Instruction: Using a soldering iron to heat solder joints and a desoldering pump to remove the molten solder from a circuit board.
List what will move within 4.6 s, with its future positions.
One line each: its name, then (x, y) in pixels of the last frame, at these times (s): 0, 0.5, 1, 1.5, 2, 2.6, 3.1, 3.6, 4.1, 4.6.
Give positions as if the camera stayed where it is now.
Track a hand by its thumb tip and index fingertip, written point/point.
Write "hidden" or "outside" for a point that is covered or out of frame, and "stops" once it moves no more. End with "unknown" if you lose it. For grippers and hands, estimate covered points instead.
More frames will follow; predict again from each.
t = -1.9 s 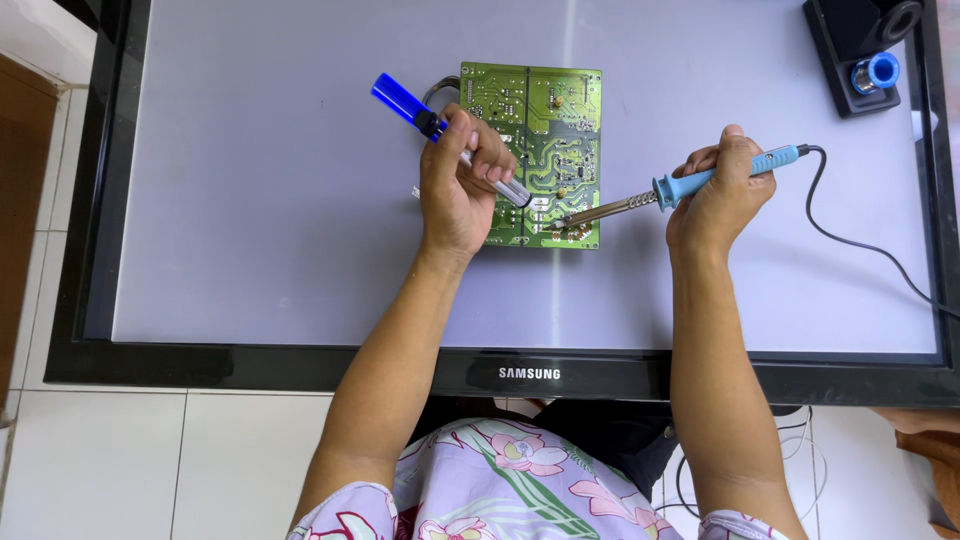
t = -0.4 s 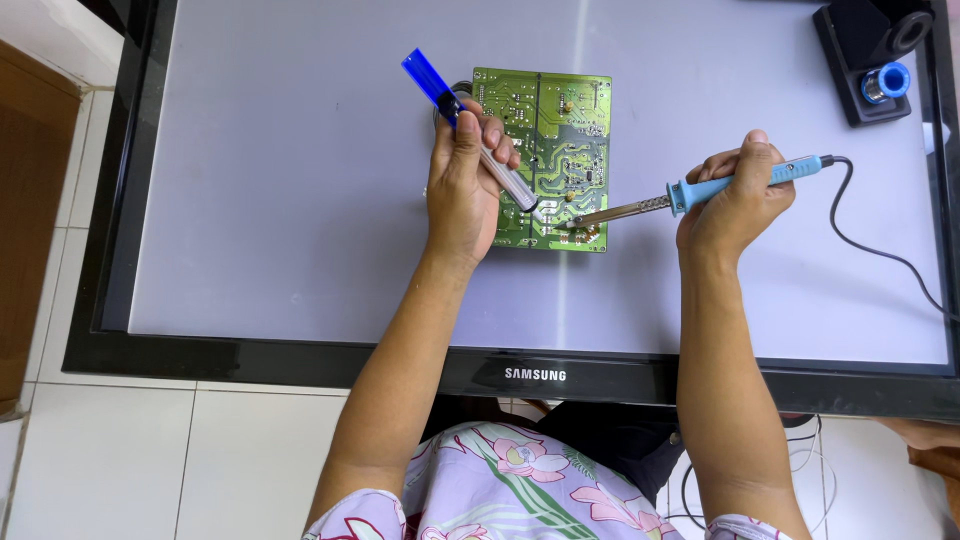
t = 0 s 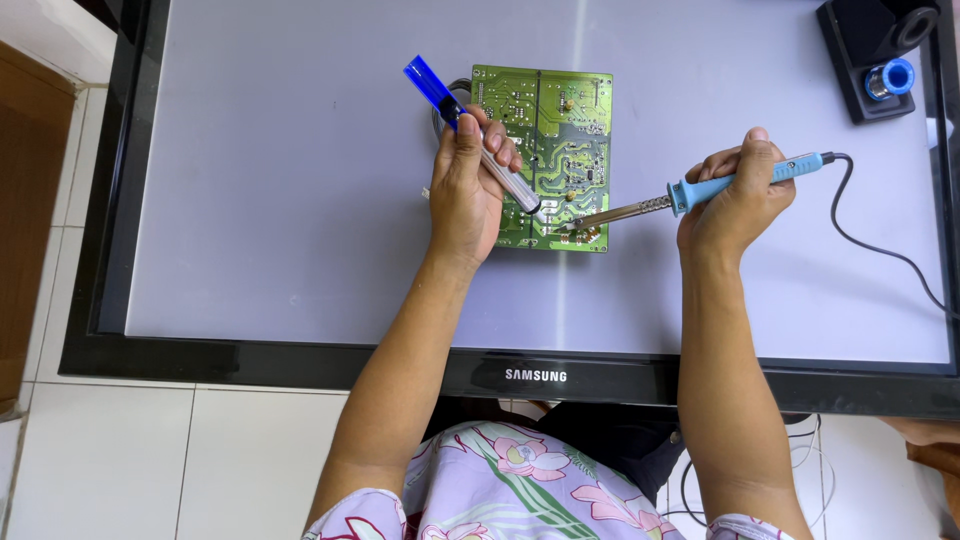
soldering iron with light blue handle: (690, 193) (689, 193) (691, 194) (690, 195) (690, 195) (689, 196) (689, 195) (691, 197) (691, 197) (733, 190)
left hand: (466, 120)/(484, 125) (470, 120)/(485, 126) (485, 125)/(500, 131) (483, 123)/(498, 131) (484, 124)/(499, 130) (484, 124)/(499, 130) (484, 125)/(499, 131) (473, 122)/(488, 127) (486, 125)/(499, 133) (485, 121)/(498, 125)
right hand: (758, 136)/(727, 182) (752, 133)/(727, 181) (757, 133)/(730, 181) (755, 134)/(728, 181) (757, 132)/(731, 182) (758, 133)/(732, 181) (759, 132)/(730, 182) (761, 134)/(728, 183) (762, 134)/(731, 183) (823, 136)/(780, 180)

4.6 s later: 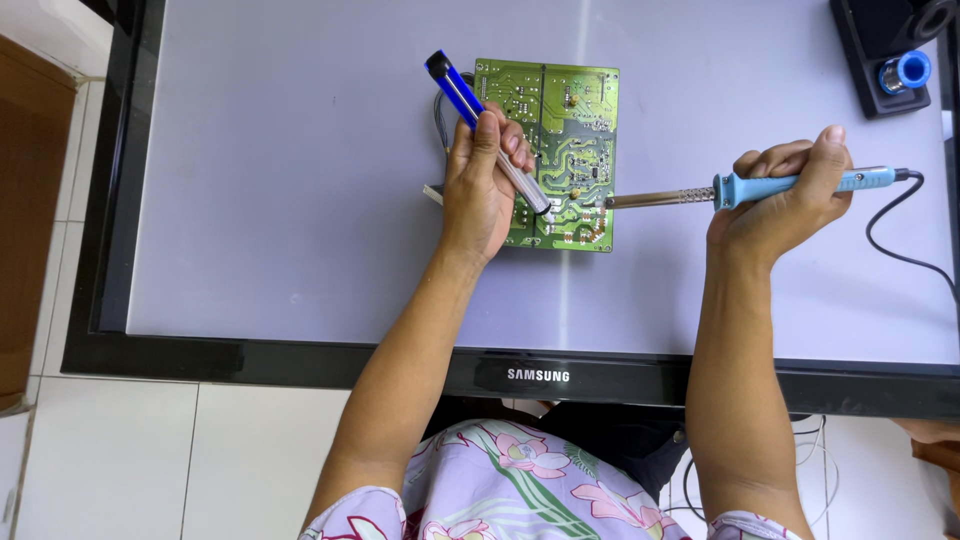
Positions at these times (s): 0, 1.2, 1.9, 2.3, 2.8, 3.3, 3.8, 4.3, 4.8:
blue and silver desoldering pump: (492, 137) (470, 138) (474, 138) (476, 139) (481, 140) (483, 141) stops
soldering iron with light blue handle: (741, 189) (708, 191) stops
left hand: (488, 117)/(501, 122) (439, 112)/(463, 133) (444, 110)/(468, 130) (448, 112)/(471, 132) (453, 114)/(476, 133) (455, 114)/(478, 135) (459, 114)/(482, 135) (460, 111)/(483, 129) (479, 116)/(488, 123)
right hand: (835, 134)/(789, 179) (778, 129)/(746, 178) (777, 125)/(746, 173) (770, 126)/(744, 173) (769, 126)/(745, 171) (771, 126)/(747, 172) (782, 121)/(747, 175) stops

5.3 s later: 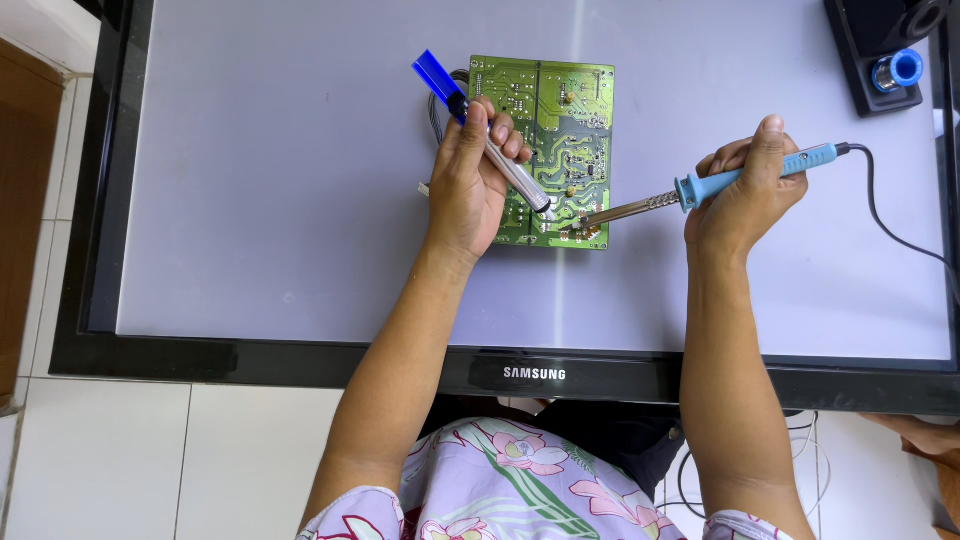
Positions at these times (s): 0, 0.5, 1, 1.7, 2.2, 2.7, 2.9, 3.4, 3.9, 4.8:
blue and silver desoldering pump: (485, 135) (484, 135) (486, 135) (489, 136) (490, 138) (503, 146) (499, 141) (460, 151) (482, 139) (490, 138)
soldering iron with light blue handle: (701, 187) (701, 187) (701, 187) (700, 189) (700, 189) (722, 186) (722, 185) (721, 188) (713, 188) (711, 186)
left hand: (475, 109)/(491, 119) (476, 110)/(492, 120) (477, 111)/(493, 120) (481, 112)/(496, 120) (483, 112)/(498, 123) (505, 123)/(512, 129) (499, 120)/(509, 123) (371, 108)/(441, 165) (446, 108)/(472, 128) (469, 111)/(487, 123)
right hand: (777, 121)/(739, 174) (778, 122)/(742, 173) (779, 121)/(739, 173) (780, 122)/(740, 174) (780, 121)/(743, 175) (812, 124)/(762, 175) (811, 125)/(763, 176) (803, 122)/(766, 175) (788, 121)/(756, 174) (781, 119)/(753, 166)

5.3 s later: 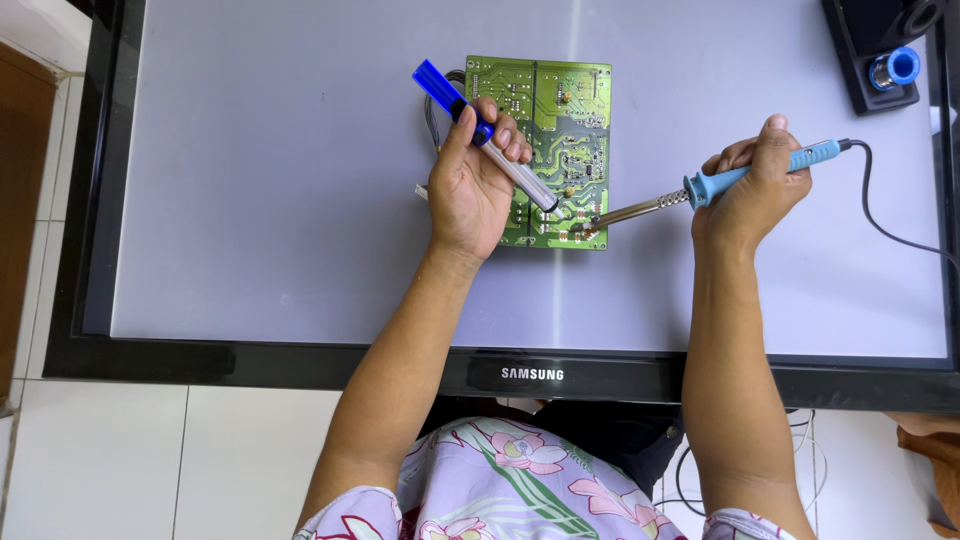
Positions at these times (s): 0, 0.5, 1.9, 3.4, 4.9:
left hand: (470, 111)/(486, 123) (481, 116)/(494, 125) (492, 118)/(497, 114) stops

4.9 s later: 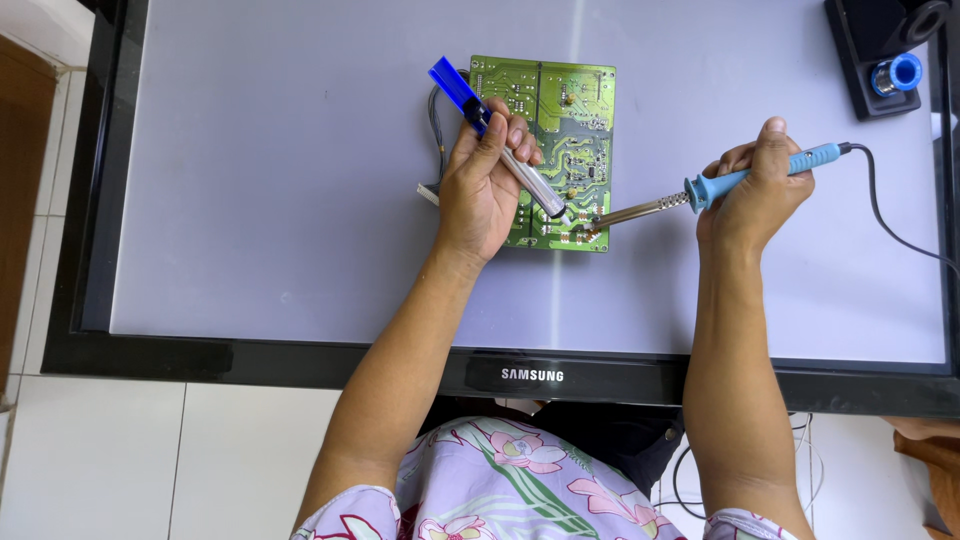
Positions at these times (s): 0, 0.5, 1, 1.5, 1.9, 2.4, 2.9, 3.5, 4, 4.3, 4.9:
blue and silver desoldering pump: (501, 141) (502, 141) (502, 142) (501, 143) (503, 143) (516, 149) (470, 148) (443, 126) (437, 117) (438, 123) (450, 121)
soldering iron with light blue handle: (710, 189) (709, 188) (707, 187) (708, 189) (709, 189) (742, 187) (729, 187) (720, 147) (732, 194) (719, 203) (726, 202)
left hand: (499, 119)/(503, 114) (500, 121)/(502, 115) (500, 121)/(502, 115) (500, 120)/(502, 116) (503, 122)/(505, 119) (523, 131)/(524, 130) (376, 107)/(451, 157) (403, 92)/(422, 109) (410, 97)/(442, 98) (412, 96)/(433, 99) (445, 99)/(451, 96)
right hand: (778, 122)/(752, 169) (778, 121)/(750, 172) (775, 121)/(753, 173) (776, 120)/(752, 174) (780, 121)/(756, 174) (833, 128)/(787, 178) (822, 127)/(770, 182) (835, 107)/(763, 148) (828, 151)/(772, 186) (789, 166)/(758, 196) (801, 164)/(767, 200)

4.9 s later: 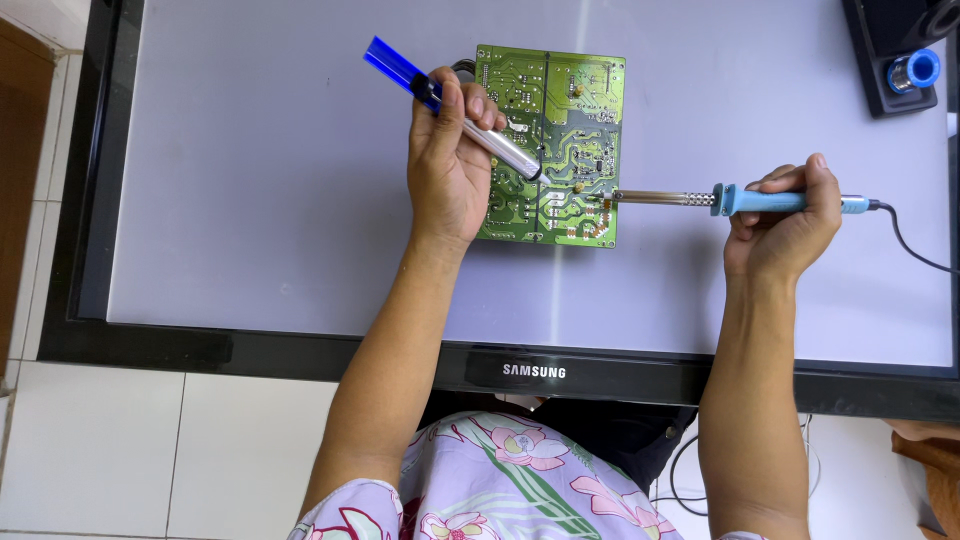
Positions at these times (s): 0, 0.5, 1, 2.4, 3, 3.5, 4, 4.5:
blue and silver desoldering pump: (456, 112) (484, 123) (490, 124) (503, 125) (511, 125) (522, 123) (473, 102) (488, 64)
left hand: (451, 90)/(457, 87) (478, 100)/(483, 95) (485, 102)/(490, 100) (500, 101)/(505, 99) (512, 102)/(516, 103) (525, 105)/(529, 102) (450, 74)/(463, 76) (488, 29)/(496, 28)
right hand: (813, 162)/(778, 199) (811, 163)/(777, 199) (806, 166)/(775, 200) (798, 163)/(774, 198) (799, 163)/(774, 198) (828, 166)/(794, 197) stops

